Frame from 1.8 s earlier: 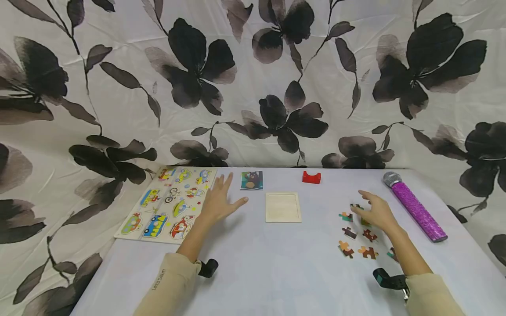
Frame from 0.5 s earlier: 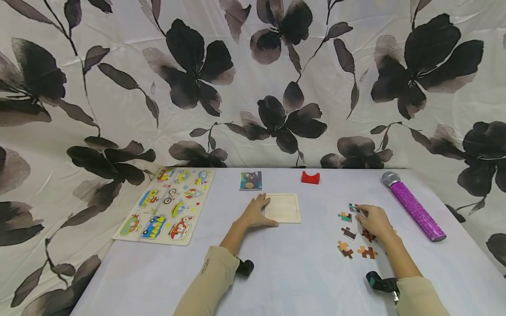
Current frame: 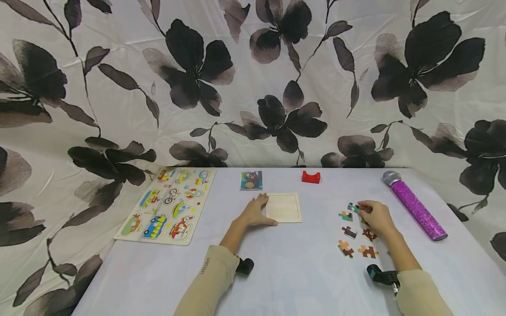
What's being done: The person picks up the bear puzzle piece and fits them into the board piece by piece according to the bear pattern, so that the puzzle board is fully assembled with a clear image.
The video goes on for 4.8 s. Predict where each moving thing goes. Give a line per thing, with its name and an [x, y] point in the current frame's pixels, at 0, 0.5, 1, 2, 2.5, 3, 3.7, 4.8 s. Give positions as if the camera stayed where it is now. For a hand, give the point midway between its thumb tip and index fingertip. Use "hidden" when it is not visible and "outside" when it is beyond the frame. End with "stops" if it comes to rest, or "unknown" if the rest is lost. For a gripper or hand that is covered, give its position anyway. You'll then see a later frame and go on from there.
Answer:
teal and dark blue puzzle piece: [353, 207] [355, 206] [331, 201] [307, 193] [297, 201] [293, 212] stops
right hand: [349, 206] [348, 205] [325, 196] [300, 187] [291, 196] [286, 207] [286, 212] [325, 206]

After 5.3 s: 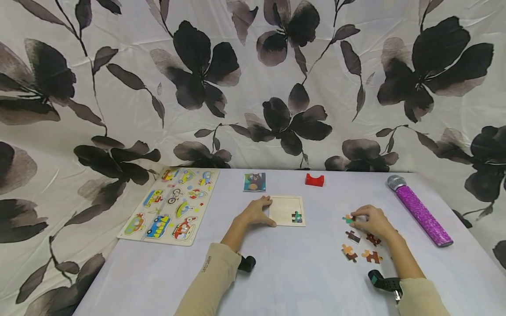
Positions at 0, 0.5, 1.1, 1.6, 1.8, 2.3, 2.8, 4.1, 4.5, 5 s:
teal and orange puzzle piece: [349, 219] [349, 218] [343, 206] [327, 197] [321, 197] [309, 196] [304, 193] [299, 191] [277, 213] [276, 216]
right hand: [341, 218] [342, 217] [337, 200] [321, 192] [315, 191] [304, 192] [299, 190] [292, 189] [271, 210] [268, 216]

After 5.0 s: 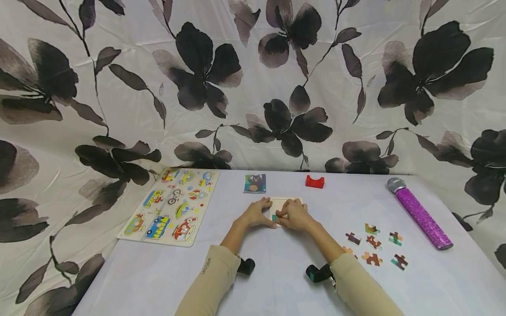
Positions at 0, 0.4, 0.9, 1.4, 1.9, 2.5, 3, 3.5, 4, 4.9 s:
dark purple-brown puzzle piece: [353, 238] [353, 238] [353, 238] [353, 238] [353, 238] [352, 237] [353, 230] [338, 202] [317, 197] [297, 207]
right hand: [268, 217] [271, 213] [278, 209] [269, 218] [289, 209] [339, 236] [341, 229] [329, 201] [314, 191] [286, 205]

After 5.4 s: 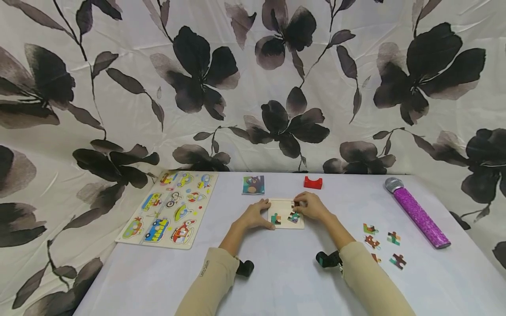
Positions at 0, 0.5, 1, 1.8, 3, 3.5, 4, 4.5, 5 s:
right hand: [286, 204] [287, 204] [289, 212] [286, 220] [284, 207] [284, 208] [280, 215] [285, 220] [286, 206]

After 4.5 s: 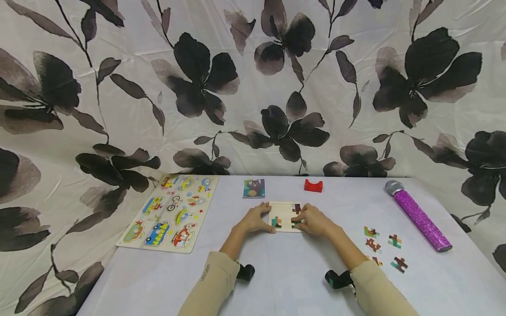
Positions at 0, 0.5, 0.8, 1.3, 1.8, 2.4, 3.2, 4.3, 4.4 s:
right hand: [286, 223] [287, 209] [283, 210] [285, 213] [288, 222] [291, 222] [293, 218] [285, 210] [285, 210]

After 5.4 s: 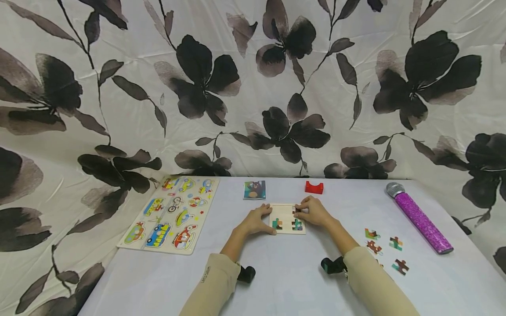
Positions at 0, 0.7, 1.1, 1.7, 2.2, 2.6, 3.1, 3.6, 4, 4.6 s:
yellow-green and brown puzzle piece: [372, 234] [372, 234] [372, 234] [372, 234] [372, 234] [372, 234] [371, 232] [357, 215] [332, 204] [312, 201]
right hand: [287, 210] [287, 211] [288, 211] [291, 222] [305, 218] [350, 222] [356, 231] [346, 212] [327, 200] [305, 194]

